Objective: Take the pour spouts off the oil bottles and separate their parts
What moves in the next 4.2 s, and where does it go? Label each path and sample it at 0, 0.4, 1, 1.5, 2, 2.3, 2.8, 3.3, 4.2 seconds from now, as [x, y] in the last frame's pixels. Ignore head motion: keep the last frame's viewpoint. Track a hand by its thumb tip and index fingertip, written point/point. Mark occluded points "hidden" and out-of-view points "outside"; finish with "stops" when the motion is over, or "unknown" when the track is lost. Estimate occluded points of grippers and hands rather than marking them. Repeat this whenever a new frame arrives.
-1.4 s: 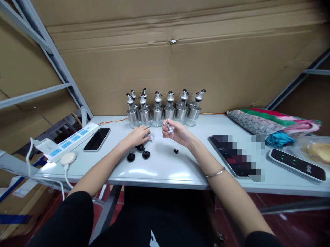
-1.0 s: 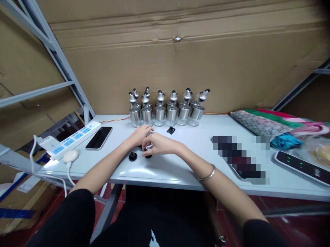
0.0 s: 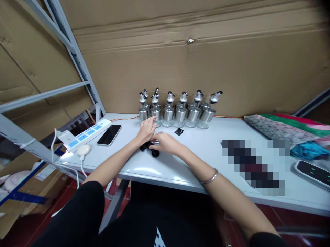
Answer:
silver pour spout body: [155, 143] [159, 140] hidden hidden hidden [175, 123] [178, 122] [181, 122] [173, 126]
round black stopper: [143, 148] [143, 148] [142, 145] [157, 130] [172, 129] stops
left hand: [156, 124]/[157, 118] [152, 118]/[153, 114] [147, 115]/[148, 112] [153, 120]/[155, 117] [166, 134]/[168, 126] [165, 132]/[169, 129] [167, 131]/[168, 127] [169, 135]/[169, 131] [165, 132]/[167, 129]
right hand: [150, 148]/[150, 144] [156, 143]/[150, 142] [145, 147]/[140, 143] [157, 129]/[158, 131] [169, 123]/[170, 129] [168, 124]/[171, 126] [170, 122]/[173, 125] [183, 111]/[176, 118] [173, 118]/[173, 123]

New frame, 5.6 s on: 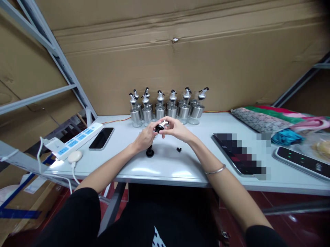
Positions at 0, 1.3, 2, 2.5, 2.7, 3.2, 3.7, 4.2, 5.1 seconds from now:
round black stopper: [159, 128] [158, 124] [159, 122] [159, 122] [159, 123] [158, 124] [162, 120] [162, 120] [159, 122]
left hand: [157, 134]/[161, 122] [156, 129]/[159, 118] [114, 137]/[104, 128] [114, 138]/[101, 129] [113, 138]/[102, 127] [113, 137]/[100, 128] [155, 118]/[152, 109] [162, 128]/[161, 121] [159, 127]/[155, 130]
right hand: [159, 133]/[159, 124] [159, 128]/[156, 121] [160, 126]/[159, 121] [160, 126]/[159, 121] [159, 127]/[159, 122] [159, 128]/[158, 123] [162, 123]/[164, 118] [160, 123]/[163, 119] [160, 126]/[160, 122]

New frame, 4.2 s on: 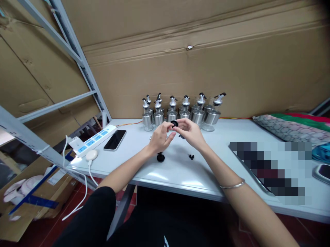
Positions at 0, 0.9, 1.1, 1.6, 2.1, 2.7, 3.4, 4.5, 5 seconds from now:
round black stopper: [174, 124] [171, 126] [171, 130] [170, 131] [171, 133] [171, 130] [167, 132] [167, 136] [168, 136]
black spout lever: hidden hidden hidden hidden hidden hidden hidden [187, 138] [183, 131]
left hand: [174, 132]/[173, 125] [171, 131]/[167, 133] [170, 133]/[167, 135] [169, 135]/[166, 137] [168, 137]/[164, 138] [169, 135]/[169, 132] [169, 133]/[172, 129] [168, 138]/[174, 126] [168, 138]/[175, 120]
right hand: [172, 127]/[175, 123] [172, 130]/[172, 126] [172, 133]/[172, 129] [171, 136]/[173, 131] [173, 138]/[176, 133] [173, 135]/[177, 130] [189, 133]/[188, 132] [189, 139]/[187, 139] [183, 134]/[184, 135]

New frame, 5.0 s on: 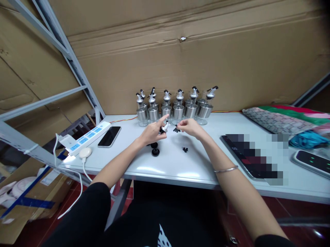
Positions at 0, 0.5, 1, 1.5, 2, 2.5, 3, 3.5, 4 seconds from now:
silver pour spout body: [165, 128] [166, 127] [165, 125] [166, 126] [166, 127] [167, 129] [166, 128] [173, 119] [189, 116]
round black stopper: [162, 131] [163, 131] [161, 129] [162, 130] [162, 131] [164, 133] [163, 131] [171, 123] [187, 121]
black spout lever: [176, 126] [169, 121] [168, 120] [169, 120] [169, 121] [170, 124] [169, 123] [176, 114] [192, 112]
left hand: [162, 133]/[168, 115] [163, 133]/[169, 117] [161, 131]/[167, 117] [163, 132]/[169, 117] [163, 133]/[168, 118] [163, 136]/[170, 121] [163, 135]/[169, 120] [163, 125]/[164, 112] [158, 93]/[164, 92]
right hand: [177, 129]/[178, 130] [170, 123]/[174, 123] [170, 125]/[170, 123] [170, 125]/[169, 121] [171, 127]/[169, 123] [170, 131]/[165, 127] [169, 130]/[166, 127] [176, 115]/[172, 117] [192, 103]/[192, 118]

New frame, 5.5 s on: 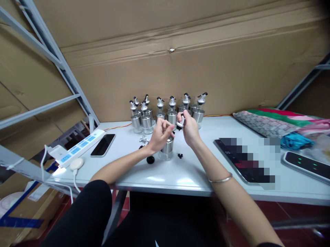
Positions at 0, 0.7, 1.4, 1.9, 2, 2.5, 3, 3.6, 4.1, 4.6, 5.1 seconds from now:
silver pour spout body: [180, 123] [164, 122] [163, 129] [165, 130] [168, 128] [158, 108] [157, 110] [158, 106] stops
round black stopper: [179, 127] [167, 125] [166, 131] hidden hidden hidden hidden hidden hidden hidden hidden
black spout lever: hidden hidden hidden hidden [169, 118] [156, 101] [156, 104] [158, 100] stops
steel-sleeved glass oil bottle: [166, 148] [163, 146] [165, 149] [166, 149] [168, 148] [162, 124] [159, 126] [160, 121] stops
left hand: [173, 124]/[164, 127] [179, 133]/[173, 129] [178, 136]/[171, 119] [176, 139]/[172, 126] [179, 143]/[172, 128] [170, 124]/[162, 113] [162, 124]/[158, 113] [157, 127]/[162, 123] [155, 130]/[158, 126] [155, 142]/[158, 137] [152, 143]/[158, 137]
right hand: [185, 107]/[182, 122] [165, 110]/[171, 112] [164, 116]/[170, 123] [169, 118]/[170, 123] [173, 118]/[171, 119] [194, 110]/[194, 106] [198, 108]/[195, 108] [192, 110]/[187, 109] [177, 115]/[176, 121] [165, 130]/[166, 134] [162, 143]/[158, 140]

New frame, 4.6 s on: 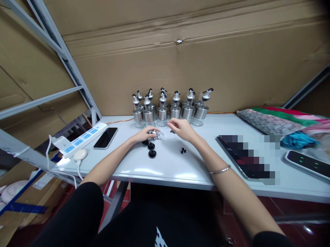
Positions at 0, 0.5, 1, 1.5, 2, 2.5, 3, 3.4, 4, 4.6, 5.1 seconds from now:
silver pour spout body: [154, 133] [157, 136] [157, 134] [159, 133] [163, 130] [164, 130] [165, 130] [166, 131] [166, 131] [167, 132] [175, 122]
silver collar ring: [160, 135] [161, 135] [166, 135] [161, 133] [163, 134] [163, 134] [164, 134] [165, 135] [165, 135] [165, 136] [175, 125]
small black plug: [181, 152] [181, 152] [181, 152] [181, 152] [181, 152] [181, 151] [170, 131] [170, 127] [169, 126] [170, 128] hidden
left hand: [157, 136]/[160, 132] [154, 137]/[160, 132] [155, 133]/[157, 131] [163, 136]/[164, 130] [166, 140]/[167, 134] [165, 139]/[167, 133] [165, 139]/[168, 133] [166, 141]/[169, 134] [166, 141]/[169, 135] [167, 142]/[170, 135] [157, 136]/[156, 136]
right hand: [168, 124]/[169, 128] [164, 137]/[160, 134] [169, 138]/[169, 136] [162, 134]/[166, 132] [167, 129]/[168, 131] [180, 153]/[179, 151] [169, 130]/[171, 131] [169, 123]/[170, 127] [169, 122]/[165, 125] [170, 127]/[164, 127] [175, 114]/[172, 119]

